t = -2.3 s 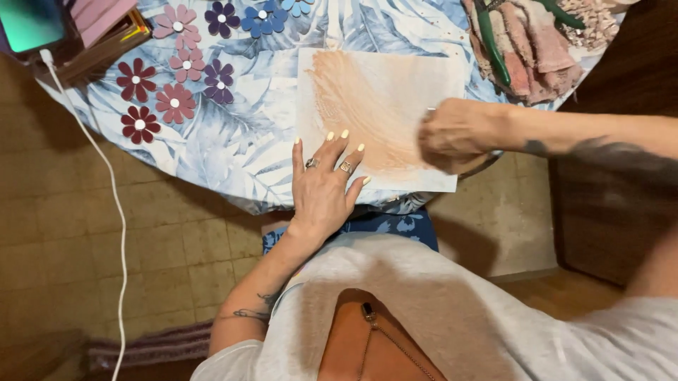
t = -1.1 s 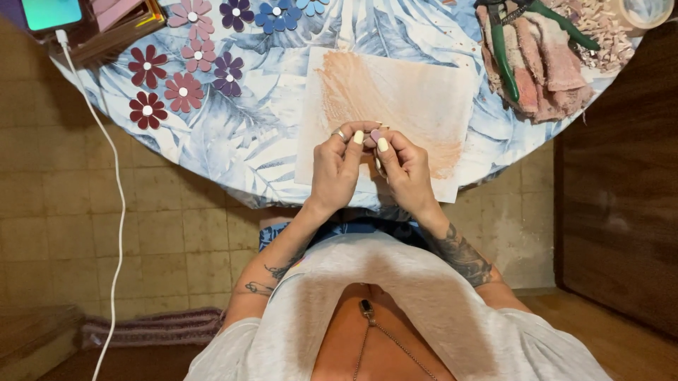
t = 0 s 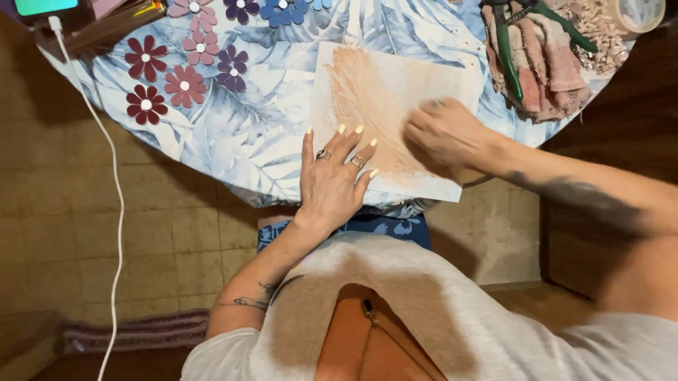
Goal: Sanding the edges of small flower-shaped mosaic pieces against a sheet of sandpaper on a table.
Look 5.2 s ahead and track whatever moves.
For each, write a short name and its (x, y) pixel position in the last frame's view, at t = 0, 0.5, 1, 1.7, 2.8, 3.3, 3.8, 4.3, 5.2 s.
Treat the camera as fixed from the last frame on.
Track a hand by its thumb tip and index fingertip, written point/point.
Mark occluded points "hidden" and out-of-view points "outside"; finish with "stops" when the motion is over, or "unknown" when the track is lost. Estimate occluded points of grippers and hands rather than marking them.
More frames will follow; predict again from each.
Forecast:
small mauve petal-shaped mosaic piece: (388, 132) (394, 133) (394, 140) hidden hidden (400, 132) (395, 133) (389, 138) (254, 77)
left hand: (375, 170)/(374, 147) (375, 152)/(380, 119) (381, 149)/(397, 129) (374, 170)/(373, 143) (388, 182)/(373, 143) (377, 142)/(393, 116) (378, 138)/(398, 119) (372, 139)/(390, 120) (248, 91)/(247, 89)
right hand: (411, 136)/(416, 132) (398, 137)/(386, 140) (395, 143)/(386, 157) (384, 118)/(394, 114) (428, 137)/(431, 130) (402, 132)/(398, 151) (397, 135)/(392, 151) (382, 153)/(388, 158) (262, 74)/(270, 73)

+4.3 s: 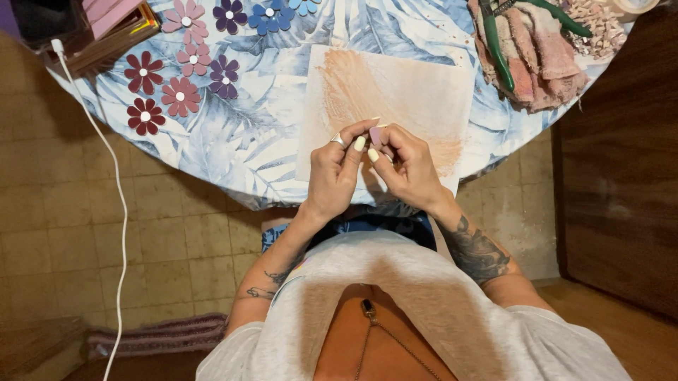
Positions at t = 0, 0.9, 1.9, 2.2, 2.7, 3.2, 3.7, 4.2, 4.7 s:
small mauve petal-shaped mosaic piece: (375, 135) (242, 84) hidden hidden hidden hidden (206, 20) (343, 89) hidden
left hand: (357, 137)/(374, 118) (236, 99)/(235, 97) (183, 35)/(173, 28) (165, 25)/(173, 48) (164, 44)/(174, 41) (163, 35)/(167, 29) (204, 32)/(195, 29) (342, 93)/(339, 70) (394, 144)/(375, 133)
right hand: (370, 151)/(377, 155) (249, 81)/(257, 80) (226, 39)/(231, 42) (223, 38)/(224, 38) (196, 31)/(186, 23) (195, 33)/(182, 21) (212, 16)/(216, 40) (344, 81)/(347, 97) (397, 109)/(400, 117)

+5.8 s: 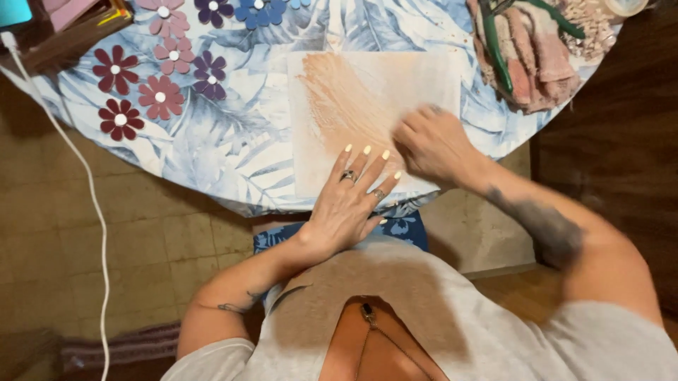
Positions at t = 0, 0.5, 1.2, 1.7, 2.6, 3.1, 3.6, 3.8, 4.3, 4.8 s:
left hand: (383, 219)/(400, 175) (383, 219)/(398, 176) (380, 221)/(399, 177) (381, 221)/(400, 177) (404, 149)/(400, 138) (402, 154)/(393, 154) (391, 205)/(394, 160) (391, 210)/(393, 160) (390, 217)/(395, 161) (389, 221)/(392, 163)
right hand: (394, 139)/(405, 139) (423, 160)/(429, 158) (436, 161)/(443, 162) (408, 147)/(412, 146) (420, 136)/(422, 151) (407, 139)/(412, 152) (427, 162)/(436, 159) (355, 87)/(365, 102) (406, 145)/(413, 141) (428, 165)/(435, 166)

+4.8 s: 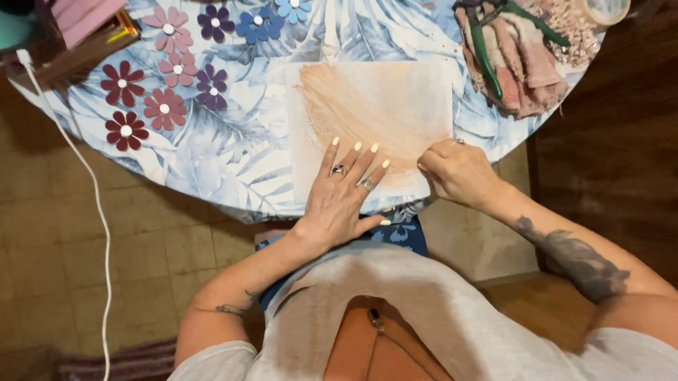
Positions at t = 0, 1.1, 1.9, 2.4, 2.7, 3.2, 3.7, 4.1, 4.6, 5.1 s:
small mauve petal-shaped mosaic piece: hidden hidden (396, 154) (394, 160) hidden hidden hidden hidden (386, 145) (384, 147)
left hand: (386, 223)/(387, 166) (388, 220)/(389, 164) (396, 170)/(398, 134) (394, 172)/(396, 144) (380, 202)/(375, 164) (383, 217)/(374, 163) (379, 216)/(374, 162) (390, 184)/(381, 145) (380, 166)/(376, 148) (382, 168)/(380, 136)
right hand: (423, 168)/(431, 169) (429, 168)/(429, 163) (394, 143)/(395, 162) (393, 151)/(393, 166) (414, 166)/(418, 163) (401, 158)/(406, 155) (325, 99)/(330, 95) (430, 147)/(431, 153) (386, 134)/(387, 150) (384, 140)/(384, 157)

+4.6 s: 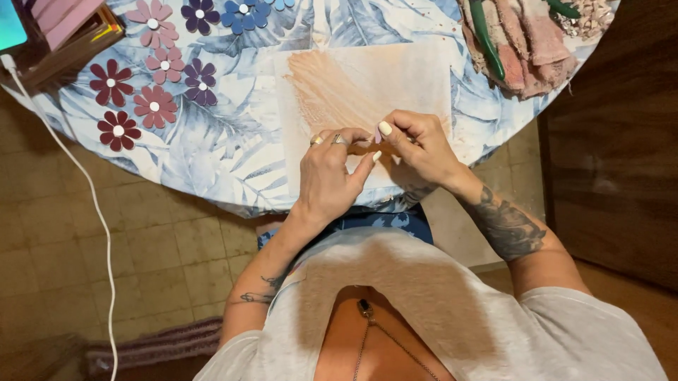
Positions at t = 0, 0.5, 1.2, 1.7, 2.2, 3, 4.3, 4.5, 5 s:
left hand: (373, 157)/(369, 139) (375, 160)/(371, 127) (374, 153)/(368, 129) (371, 175)/(363, 142) (368, 198)/(360, 155) (360, 158)/(359, 129) (372, 207)/(365, 161) stops
right hand: (377, 125)/(379, 141) (375, 131)/(376, 148) (380, 132)/(375, 153) (394, 146)/(403, 149) (323, 64)/(330, 75) (378, 140)/(383, 152) (323, 77)/(333, 90) (412, 149)/(425, 156) (310, 72)/(324, 83)

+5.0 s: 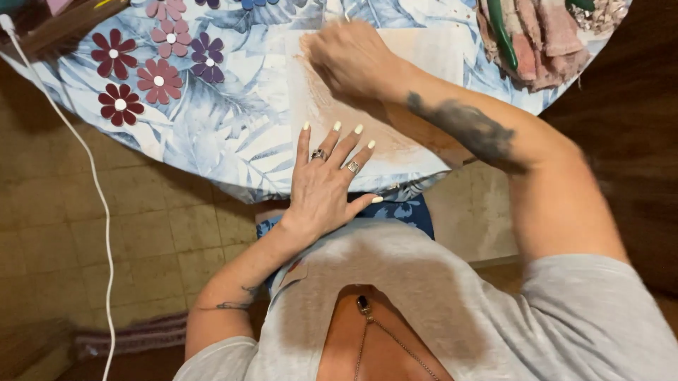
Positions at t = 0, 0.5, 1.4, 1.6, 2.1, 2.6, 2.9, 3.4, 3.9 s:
small mauve petal-shaped mosaic piece: hidden (399, 114) hidden hidden hidden hidden (395, 123) (390, 129) hidden
left hand: (376, 197)/(372, 145) (377, 154)/(366, 116) (374, 188)/(368, 143) (373, 189)/(368, 142) (377, 193)/(369, 143) (378, 194)/(370, 144) (378, 156)/(369, 122) (386, 138)/(385, 126) (384, 175)/(377, 139)
right hand: (321, 52)/(336, 65) (412, 116)/(413, 120) (364, 119)/(372, 116) (322, 51)/(334, 57) (376, 113)/(388, 122) (454, 141)/(453, 135) (401, 118)/(404, 125) (393, 124)/(401, 134) (422, 142)/(434, 136)

